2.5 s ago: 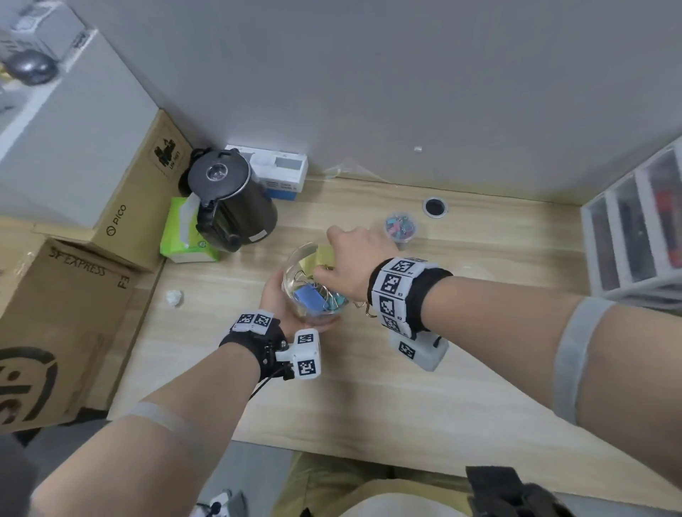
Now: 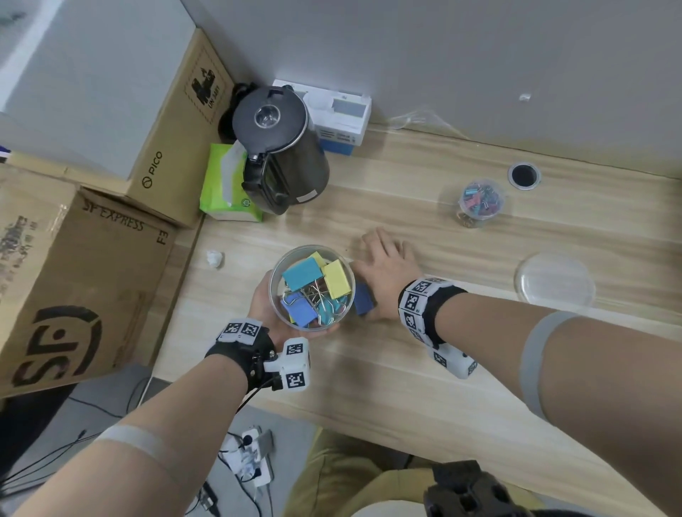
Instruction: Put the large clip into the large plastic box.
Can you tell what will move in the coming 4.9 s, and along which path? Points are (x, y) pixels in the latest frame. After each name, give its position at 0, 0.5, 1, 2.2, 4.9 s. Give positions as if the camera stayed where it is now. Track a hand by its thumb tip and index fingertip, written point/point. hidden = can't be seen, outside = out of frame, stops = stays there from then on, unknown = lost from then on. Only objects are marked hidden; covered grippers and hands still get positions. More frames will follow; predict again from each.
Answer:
large clear plastic box of binder clips: (311, 288) (324, 284) (350, 280) (405, 278) (436, 285)
large blue binder clip: (363, 300) (373, 298) (412, 279) (426, 214) (436, 306)
left hand: (276, 274)/(300, 281) (290, 270)/(312, 281) (320, 256)/(357, 277) (390, 235)/(416, 268) (409, 257)/(418, 276)
right hand: (366, 320)/(352, 265) (375, 314)/(380, 287) (412, 295)/(414, 287) (415, 232)/(419, 227) (531, 307)/(556, 254)

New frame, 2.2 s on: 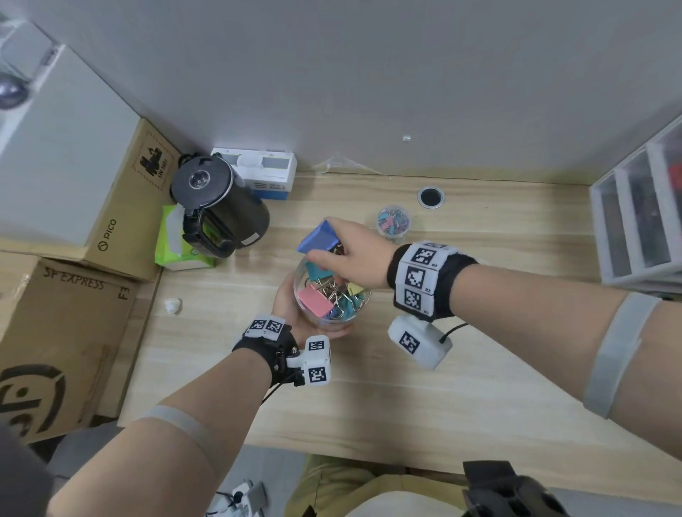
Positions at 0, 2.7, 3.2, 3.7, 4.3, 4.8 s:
large clear plastic box of binder clips: (330, 295) (366, 299) (372, 290) (353, 285) (358, 283) (365, 284)
large blue binder clip: (319, 239) (368, 317) (376, 306) (366, 299) hidden hidden
clear round plastic lid: hidden (461, 281) (420, 231) (360, 275) (366, 273) (374, 275)
left hand: (309, 261)/(342, 286) (336, 277)/(352, 293) (351, 270)/(377, 289) (346, 265)/(375, 278) (341, 268)/(365, 277) (353, 271)/(376, 279)
right hand: (310, 254)/(317, 250) (449, 306)/(463, 258) (411, 264)/(416, 198) (362, 318)/(346, 247) (344, 296)/(386, 243) (350, 296)/(380, 244)

